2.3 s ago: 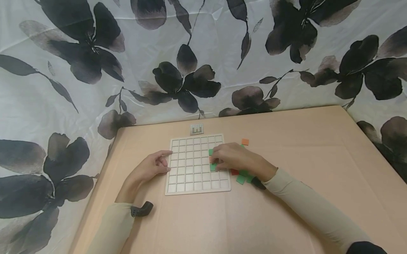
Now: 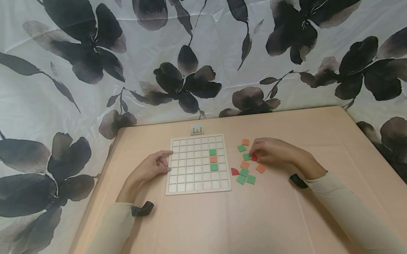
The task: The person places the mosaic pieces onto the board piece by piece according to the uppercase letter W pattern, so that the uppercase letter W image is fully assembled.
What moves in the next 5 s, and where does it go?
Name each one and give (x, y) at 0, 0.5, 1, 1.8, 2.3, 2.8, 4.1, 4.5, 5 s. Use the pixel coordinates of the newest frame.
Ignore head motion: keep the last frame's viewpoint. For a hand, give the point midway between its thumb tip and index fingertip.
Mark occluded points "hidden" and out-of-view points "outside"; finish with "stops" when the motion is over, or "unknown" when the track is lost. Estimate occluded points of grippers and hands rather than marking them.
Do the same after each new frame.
red quarter-circle tile: (254, 158) (254, 157) (254, 157) (254, 157) (254, 157) (255, 156) (250, 155) (244, 157) (237, 161)
right hand: (254, 160) (254, 159) (255, 158) (254, 159) (254, 161) (255, 161) (248, 160) (243, 161) (236, 166)

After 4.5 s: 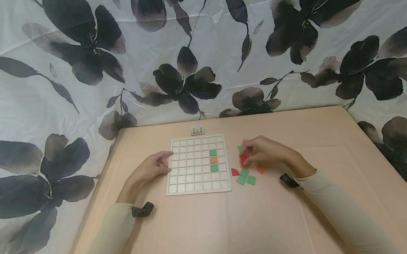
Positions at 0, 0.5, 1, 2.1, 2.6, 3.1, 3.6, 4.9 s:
red quarter-circle tile: (244, 158) (237, 161) (231, 165) (220, 171) (220, 171) (219, 173) (218, 174) (215, 176)
right hand: (243, 162) (236, 166) (229, 170) (218, 176) stops

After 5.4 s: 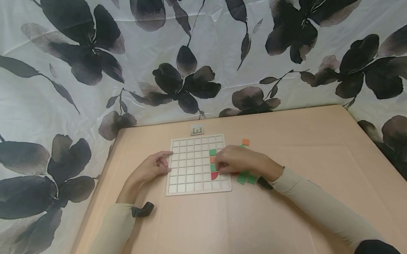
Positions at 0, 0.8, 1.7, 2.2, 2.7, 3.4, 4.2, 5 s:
green square tile: hidden (245, 174) (245, 172) (244, 168) (244, 169) (244, 168) (243, 165) (250, 175)
right hand: (218, 172) (231, 170) (243, 172) (243, 170) (244, 171) (244, 170) (244, 167) (249, 178)

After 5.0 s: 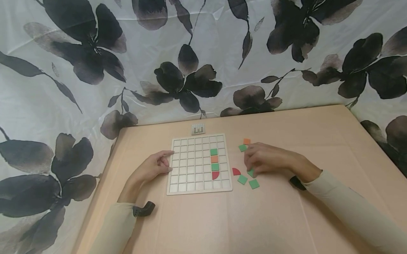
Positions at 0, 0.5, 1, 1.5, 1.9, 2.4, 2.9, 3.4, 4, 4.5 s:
green square tile: (251, 173) (251, 172) (246, 165) (242, 161) (236, 163) (227, 164) (221, 163) (212, 162) (208, 165) (205, 173)
right hand: (251, 176) (251, 174) (245, 167) (240, 165) (234, 167) (224, 166) (218, 165) (210, 164) (204, 168) (203, 176)

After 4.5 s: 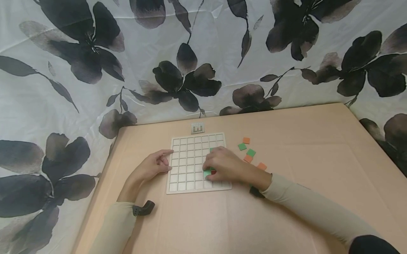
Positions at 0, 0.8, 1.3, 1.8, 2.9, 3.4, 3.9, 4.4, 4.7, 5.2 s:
right hand: (205, 175) (206, 175) (207, 176) (207, 176) (216, 170) (224, 163) (231, 152) (237, 144) (242, 140) (246, 138)

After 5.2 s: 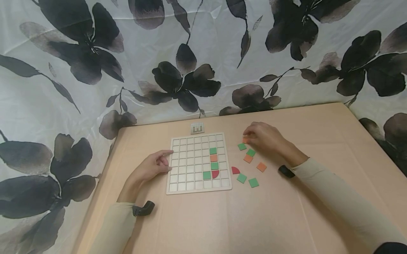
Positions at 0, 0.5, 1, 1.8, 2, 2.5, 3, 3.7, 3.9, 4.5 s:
orange square tile: (245, 140) (246, 141) (246, 142) (247, 146) (248, 148) (248, 147) (248, 143) (241, 140) (240, 141) (233, 144)
right hand: (245, 138) (245, 141) (245, 142) (246, 142) (246, 143) (247, 149) (247, 144) (239, 142) (237, 142) (230, 146)

